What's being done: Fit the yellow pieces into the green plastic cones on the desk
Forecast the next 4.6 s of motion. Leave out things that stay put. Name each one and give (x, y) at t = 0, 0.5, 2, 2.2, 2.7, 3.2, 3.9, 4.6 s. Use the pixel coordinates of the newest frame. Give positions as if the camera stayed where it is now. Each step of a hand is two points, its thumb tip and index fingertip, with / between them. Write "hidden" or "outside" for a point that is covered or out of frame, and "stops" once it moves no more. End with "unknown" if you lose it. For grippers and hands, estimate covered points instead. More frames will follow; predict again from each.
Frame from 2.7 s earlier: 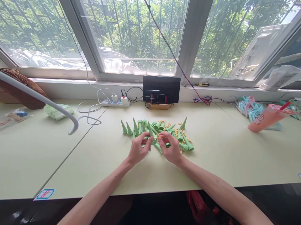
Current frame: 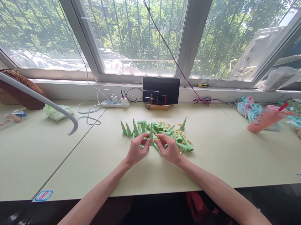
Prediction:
right hand: (157, 141)/(155, 137) (156, 141)/(155, 141) (158, 140)/(161, 149) (158, 140)/(162, 150) (159, 139)/(164, 149) (158, 139)/(156, 138) stops

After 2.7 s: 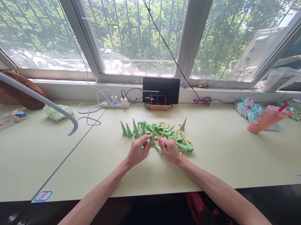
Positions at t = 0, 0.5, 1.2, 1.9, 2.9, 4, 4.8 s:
right hand: (159, 140)/(164, 149) (158, 140)/(156, 139) (158, 139)/(156, 139) (157, 140)/(155, 141) (157, 141)/(155, 142) (157, 142)/(155, 144) (156, 142)/(155, 145)

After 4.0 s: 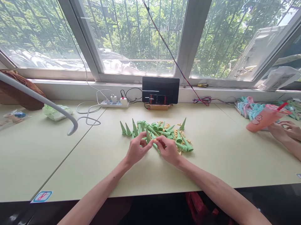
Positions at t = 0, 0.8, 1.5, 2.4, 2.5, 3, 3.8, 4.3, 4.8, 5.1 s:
green cone: (148, 137) (148, 137) (148, 137) (147, 138) (147, 138) (147, 141) (149, 140) (150, 149) stops
left hand: (153, 141)/(150, 138) (153, 141)/(150, 139) (152, 140)/(149, 140) (152, 141)/(149, 142) (152, 141)/(150, 141) (152, 141)/(150, 144) (137, 134)/(145, 135) (150, 138)/(152, 133) (154, 143)/(153, 135) (153, 142)/(151, 137)

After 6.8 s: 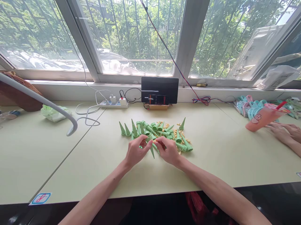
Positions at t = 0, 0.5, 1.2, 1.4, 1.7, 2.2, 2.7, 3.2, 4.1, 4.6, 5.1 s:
green cone: (152, 150) (152, 150) (152, 149) (152, 148) (152, 148) (152, 149) (150, 144) (150, 141) (161, 143) (159, 148) (159, 149)
yellow curly piece: (154, 142) (154, 143) (154, 143) (154, 143) (154, 143) (153, 144) (149, 141) (152, 143) (159, 148) (159, 153) (157, 154)
left hand: (151, 141)/(148, 142) (151, 141)/(148, 145) (151, 140)/(147, 147) (152, 140)/(146, 148) (152, 140)/(146, 148) (151, 139)/(146, 137) (147, 135)/(148, 135) (146, 134)/(146, 137) (158, 152)/(159, 147) (159, 158)/(161, 151) (159, 158)/(159, 155)
right hand: (156, 143)/(156, 146) (155, 143)/(156, 147) (155, 143)/(156, 148) (155, 143)/(157, 149) (154, 144)/(157, 150) (153, 145)/(155, 148) (151, 146)/(153, 147) (156, 141)/(155, 146) (165, 134)/(166, 133) (161, 137)/(163, 132) (158, 140)/(157, 133)

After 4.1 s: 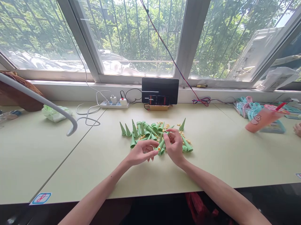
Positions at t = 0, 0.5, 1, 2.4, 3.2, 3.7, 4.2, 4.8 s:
green cone: (161, 144) (160, 148) (159, 149) (161, 150) stops
yellow curly piece: (159, 149) (159, 154) (158, 154) (158, 154) (157, 155) (157, 154) (158, 153) (159, 152)
left hand: (159, 152)/(160, 147) (160, 158)/(162, 151) (159, 158)/(159, 156) (159, 157)/(159, 156) (159, 157)/(157, 158) (159, 157)/(157, 158) (159, 155)/(158, 157) (159, 153)/(158, 154)
right hand: (165, 134)/(166, 133) (161, 137)/(163, 133) (158, 140)/(157, 133) (160, 139)/(157, 139) (160, 140)/(156, 140) (160, 139)/(157, 141) stops

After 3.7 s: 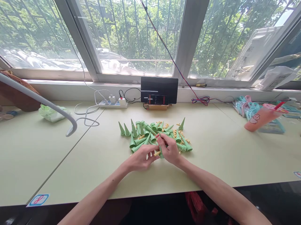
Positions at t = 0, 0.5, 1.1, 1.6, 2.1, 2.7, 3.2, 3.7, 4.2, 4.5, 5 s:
yellow curly piece: (157, 154) (157, 152) (159, 152) (158, 154) (159, 156) (158, 154) (157, 149) (156, 148) stops
left hand: (158, 157)/(156, 158) (159, 155)/(158, 157) (158, 153)/(158, 154) (155, 151)/(154, 155) (156, 152)/(151, 156) (155, 150)/(151, 153) (151, 144)/(151, 148) (149, 144)/(153, 144) (154, 147)/(153, 150) stops
right hand: (159, 138)/(156, 140) (160, 137)/(157, 139) (160, 136)/(158, 139) (159, 138)/(157, 143) (156, 141)/(160, 148) (157, 141)/(157, 146) (162, 137)/(161, 137) stops

